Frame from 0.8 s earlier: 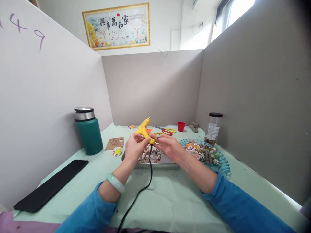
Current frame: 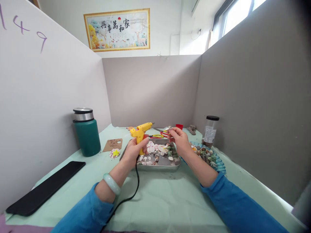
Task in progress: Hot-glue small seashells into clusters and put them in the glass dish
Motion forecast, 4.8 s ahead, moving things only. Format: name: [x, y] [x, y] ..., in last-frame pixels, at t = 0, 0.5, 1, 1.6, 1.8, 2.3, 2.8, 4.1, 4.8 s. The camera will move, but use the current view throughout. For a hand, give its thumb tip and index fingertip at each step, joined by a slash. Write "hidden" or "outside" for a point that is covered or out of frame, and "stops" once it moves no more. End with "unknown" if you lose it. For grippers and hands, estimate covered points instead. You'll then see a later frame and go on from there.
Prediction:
yellow hot glue gun: [140, 131] [147, 137] [147, 138] stops
left hand: [148, 138]/[148, 137] [155, 144]/[151, 149] stops

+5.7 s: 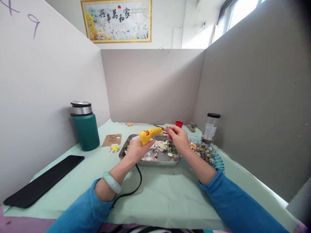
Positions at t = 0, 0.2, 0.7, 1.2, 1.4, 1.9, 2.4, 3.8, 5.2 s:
yellow hot glue gun: [150, 135] [150, 135] [149, 135] [149, 135] [147, 134] [143, 144] [141, 142] stops
small seashell cluster: [167, 128] [167, 128] [166, 128] [167, 128] [169, 128] [169, 127] [169, 128] [160, 131] [161, 131]
left hand: [154, 142]/[149, 146] [155, 142]/[150, 146] [154, 142]/[150, 146] [154, 142]/[149, 146] [151, 142]/[146, 141] [141, 147]/[138, 143] [154, 156]/[159, 159] [157, 133]/[158, 130] [158, 133]/[158, 130]
right hand: [167, 129]/[166, 130] [167, 129]/[165, 129] [167, 129]/[165, 130] [167, 128]/[167, 130] [168, 128]/[168, 130] [169, 128]/[168, 130] [168, 128]/[167, 130] [162, 132]/[160, 134] [162, 133]/[161, 134]

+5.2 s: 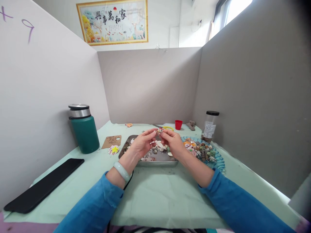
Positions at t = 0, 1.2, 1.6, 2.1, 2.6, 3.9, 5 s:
small seashell cluster: [159, 131] [161, 131] [163, 130] [166, 128] [166, 129] [165, 130] [160, 132]
left hand: [157, 133]/[157, 130] [156, 137]/[157, 136] [155, 159]/[162, 163] [164, 154]/[168, 159] [151, 156]/[151, 155] [143, 156]/[143, 154] [159, 134]/[158, 138]
right hand: [161, 133]/[159, 134] [163, 132]/[164, 136] [164, 131]/[164, 134] [167, 129]/[167, 132] [167, 129]/[167, 131] [165, 130]/[166, 133] [161, 133]/[160, 135]

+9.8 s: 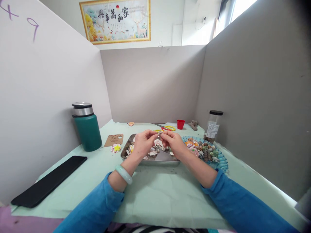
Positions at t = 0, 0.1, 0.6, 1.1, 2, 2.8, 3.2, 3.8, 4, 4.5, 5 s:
yellow hot glue gun: [132, 150] [132, 150] [132, 150] [132, 150] [132, 150] [132, 150] [146, 145] [146, 136] [146, 123] [148, 125] [149, 126]
small seashell cluster: [159, 133] [159, 133] [160, 133] [159, 132] [160, 132] [165, 129] [165, 129] [167, 129] [167, 128] stops
left hand: [158, 135]/[158, 136] [158, 135]/[158, 136] [158, 135]/[158, 135] [158, 134]/[158, 134] [158, 135]/[157, 132] [159, 147]/[162, 147] [143, 152]/[141, 142] [145, 141]/[143, 132] [150, 131]/[149, 128] [152, 134]/[152, 133] [155, 133]/[151, 139]
right hand: [161, 135]/[162, 138] [161, 135]/[162, 138] [161, 134]/[162, 138] [161, 134]/[162, 137] [161, 133]/[162, 136] [165, 131]/[166, 134] [165, 131]/[165, 133] [167, 129]/[168, 132] [168, 129]/[169, 132] stops

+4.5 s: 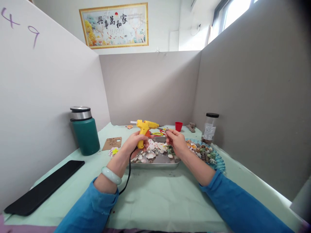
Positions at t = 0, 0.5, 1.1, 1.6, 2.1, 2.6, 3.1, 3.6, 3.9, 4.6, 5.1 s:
yellow hot glue gun: [145, 129] [146, 129] [147, 130] [147, 130] [147, 130] [147, 130] [147, 130] [147, 130] [147, 129] [147, 130] [139, 142]
left hand: [150, 138]/[150, 136] [153, 136]/[149, 142] [153, 139]/[148, 142] [154, 140]/[146, 144] [154, 140]/[146, 144] [154, 140]/[146, 144] [154, 141]/[147, 143] [153, 141]/[146, 143] [153, 140]/[146, 144] [152, 141]/[146, 143] [137, 150]/[134, 143]

